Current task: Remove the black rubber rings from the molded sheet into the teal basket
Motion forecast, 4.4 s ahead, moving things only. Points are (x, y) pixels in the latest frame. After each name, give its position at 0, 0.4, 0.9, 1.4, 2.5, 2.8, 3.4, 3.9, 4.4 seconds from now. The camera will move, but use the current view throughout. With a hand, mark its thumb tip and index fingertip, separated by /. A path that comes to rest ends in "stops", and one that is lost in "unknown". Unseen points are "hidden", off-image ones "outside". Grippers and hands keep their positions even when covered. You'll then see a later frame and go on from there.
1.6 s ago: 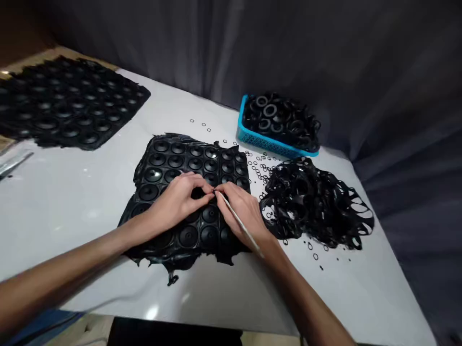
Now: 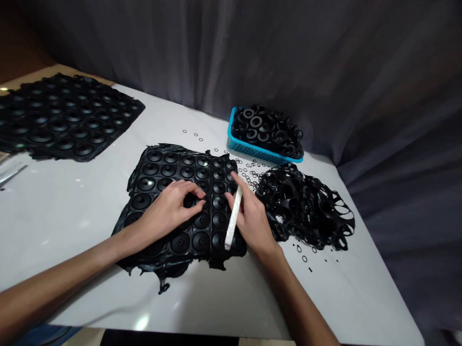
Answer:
slim white picking tool: (233, 217) (267, 213) (241, 220) (240, 221) (223, 228) (219, 237) (229, 228) stops
right hand: (229, 197)/(228, 175) (247, 190)/(221, 180) (210, 206)/(211, 205) (211, 205)/(210, 206) (207, 200)/(203, 197) (213, 199)/(205, 195) (208, 205)/(210, 208) stops

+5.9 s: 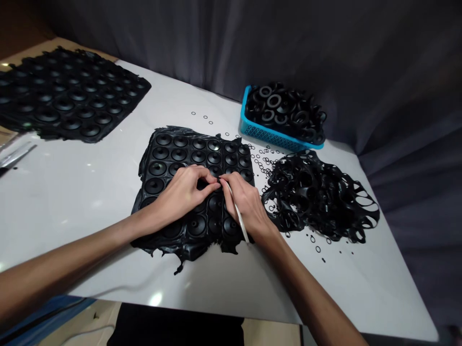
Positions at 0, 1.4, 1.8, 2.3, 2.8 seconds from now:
slim white picking tool: (238, 212) (288, 193) (240, 215) (235, 209) (234, 211)
left hand: (220, 183)/(214, 188) (204, 191)/(204, 185) (199, 189)/(202, 187) (200, 188)/(200, 190) (201, 186)/(197, 190)
right hand: (223, 182)/(217, 183) (277, 170)/(274, 159) (211, 194)/(210, 195) (205, 193)/(203, 197) (205, 193)/(204, 196)

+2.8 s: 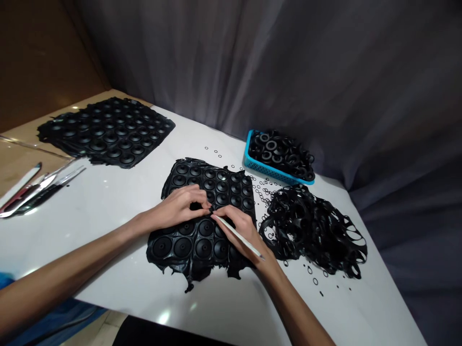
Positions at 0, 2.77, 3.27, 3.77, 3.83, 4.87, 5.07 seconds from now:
black molded rubber sheet: (204, 219) hidden hidden (213, 208) (207, 218) stops

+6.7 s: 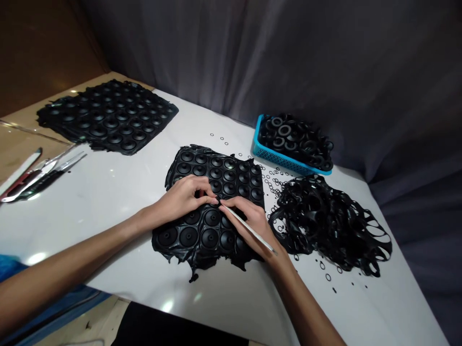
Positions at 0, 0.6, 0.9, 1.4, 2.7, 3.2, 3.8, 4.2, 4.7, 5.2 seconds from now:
slim white picking tool: (249, 228) (245, 228) (249, 228) (244, 230) (245, 230) (235, 234) (244, 230) (245, 231) (236, 231) (244, 232)

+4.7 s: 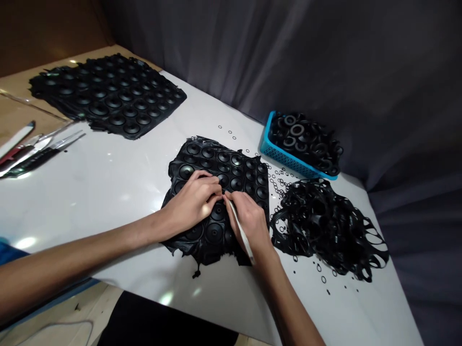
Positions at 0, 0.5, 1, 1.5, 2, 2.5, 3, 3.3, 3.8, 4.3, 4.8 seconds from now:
right hand: (226, 199)/(223, 206) (231, 202)/(228, 206) (229, 204)/(224, 204) (228, 201)/(222, 207) (230, 197)/(225, 201) (231, 201)/(227, 203) (228, 198)/(225, 193) (228, 196)/(221, 196) (232, 194)/(223, 197) (234, 193)/(223, 197) (230, 197)/(225, 204)

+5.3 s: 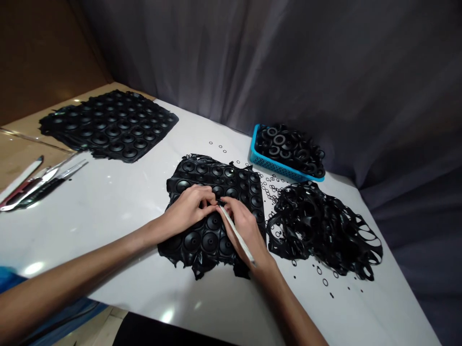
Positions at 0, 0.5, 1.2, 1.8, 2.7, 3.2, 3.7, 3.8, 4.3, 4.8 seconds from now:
slim white picking tool: (237, 234) (239, 236) (247, 230) (304, 213) (300, 237) (302, 251) (286, 262) (284, 264) (271, 249) (267, 252)
left hand: (220, 205)/(213, 211) (219, 206)/(211, 209) (220, 205)/(212, 210) (220, 206)/(214, 209) (159, 172)/(166, 174) (169, 166)/(165, 171) (190, 195)/(183, 188) (194, 198)/(192, 189) (202, 206)/(198, 175) (201, 203)/(181, 173)
right hand: (220, 209)/(217, 205) (219, 208)/(219, 208) (222, 203)/(226, 211) (275, 193)/(277, 206) (288, 201)/(283, 195) (289, 206)/(286, 197) (270, 216)/(265, 208) (267, 217)/(260, 209) (246, 214)/(247, 211) (245, 214)/(242, 211)

